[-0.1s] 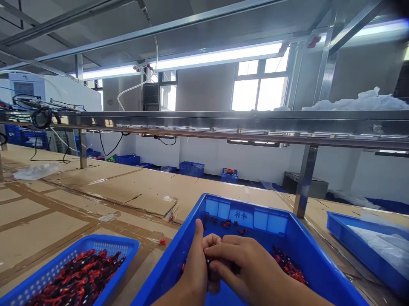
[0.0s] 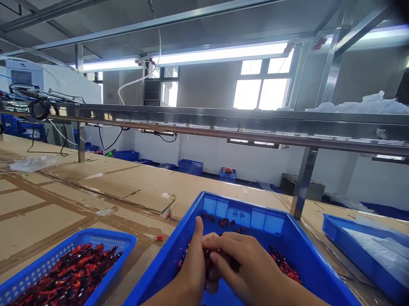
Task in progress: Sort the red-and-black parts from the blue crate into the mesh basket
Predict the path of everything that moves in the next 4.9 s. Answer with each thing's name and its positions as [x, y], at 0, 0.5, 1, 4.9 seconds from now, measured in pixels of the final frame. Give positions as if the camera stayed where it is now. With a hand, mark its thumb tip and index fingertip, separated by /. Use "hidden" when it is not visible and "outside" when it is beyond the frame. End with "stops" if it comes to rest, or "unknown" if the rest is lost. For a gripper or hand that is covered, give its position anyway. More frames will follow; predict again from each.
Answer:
handful of red-and-black parts: [209, 262] [212, 248] [215, 248] hidden
left hand: [200, 217]/[213, 254] [207, 213]/[215, 250] [219, 243]/[221, 242] [235, 258]/[226, 270]
right hand: [216, 259]/[198, 254] [212, 263]/[204, 239] [224, 243]/[220, 232] unknown

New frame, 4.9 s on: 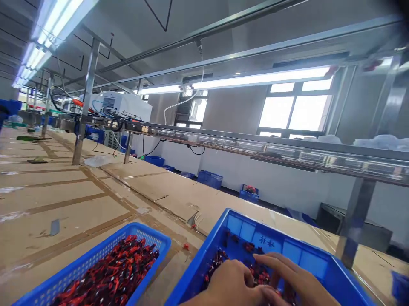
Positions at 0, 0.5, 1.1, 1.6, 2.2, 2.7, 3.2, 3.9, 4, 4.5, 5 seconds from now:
handful of red-and-black parts: hidden [260, 284] [261, 273] [262, 276] [258, 289] [251, 290] [261, 288] [270, 283] [270, 283] [245, 259] [259, 257]
left hand: [270, 282]/[258, 293] [273, 276]/[270, 290] [268, 257]/[264, 265] [266, 268]/[266, 264] [264, 252]/[273, 286] [242, 231]/[262, 260] [258, 252]/[270, 261] [270, 266]/[271, 266] [270, 266]/[272, 269] [257, 241]/[252, 238] [273, 257]/[273, 250]

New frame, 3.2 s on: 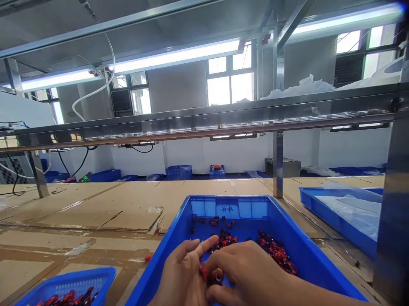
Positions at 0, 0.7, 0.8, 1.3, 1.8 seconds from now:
handful of red-and-black parts: [210, 274] [217, 262] [217, 263] [191, 253] [194, 249]
left hand: [201, 239]/[219, 238] [215, 246]/[219, 243] [215, 246]/[220, 246] [199, 228]/[199, 224] [206, 241]/[209, 232]
right hand: [214, 297]/[207, 279] [229, 275]/[230, 274] [231, 274]/[227, 268] [225, 253]/[213, 242] [232, 226]/[231, 241]

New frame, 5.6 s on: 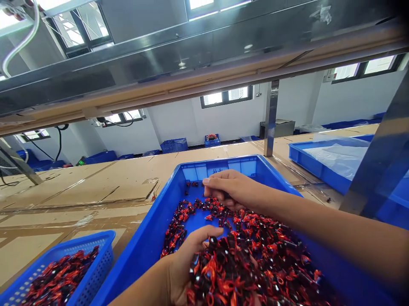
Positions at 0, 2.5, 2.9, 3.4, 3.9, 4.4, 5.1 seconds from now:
handful of red-and-black parts: [220, 274] [179, 233] [187, 231] [186, 216] [193, 218] [186, 218] [190, 225]
left hand: [220, 229]/[243, 258] [182, 193]/[197, 220] [191, 200]/[206, 212] [200, 212]/[204, 211] [205, 222]/[208, 212] [186, 197]/[195, 204] [189, 198]/[202, 205]
right hand: [203, 182]/[208, 198] [190, 227]/[180, 224] [193, 225]/[192, 214] [195, 208]/[200, 211] [203, 208]/[211, 201] [205, 214]/[193, 206] [217, 206]/[211, 200]

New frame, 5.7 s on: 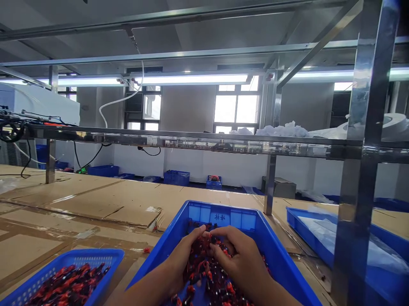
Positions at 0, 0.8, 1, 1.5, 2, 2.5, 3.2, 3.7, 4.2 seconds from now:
handful of red-and-black parts: [201, 253] [204, 254] [201, 254] [202, 254] [204, 262] [203, 260] [202, 258] [205, 263] [209, 266]
right hand: [216, 246]/[209, 237] [210, 245]/[213, 251] [211, 246]/[213, 248] [213, 250]/[213, 253] [207, 254]/[207, 245] [223, 234]/[223, 237] [229, 226]/[224, 234] [212, 254]/[211, 253] [225, 261]/[214, 252]

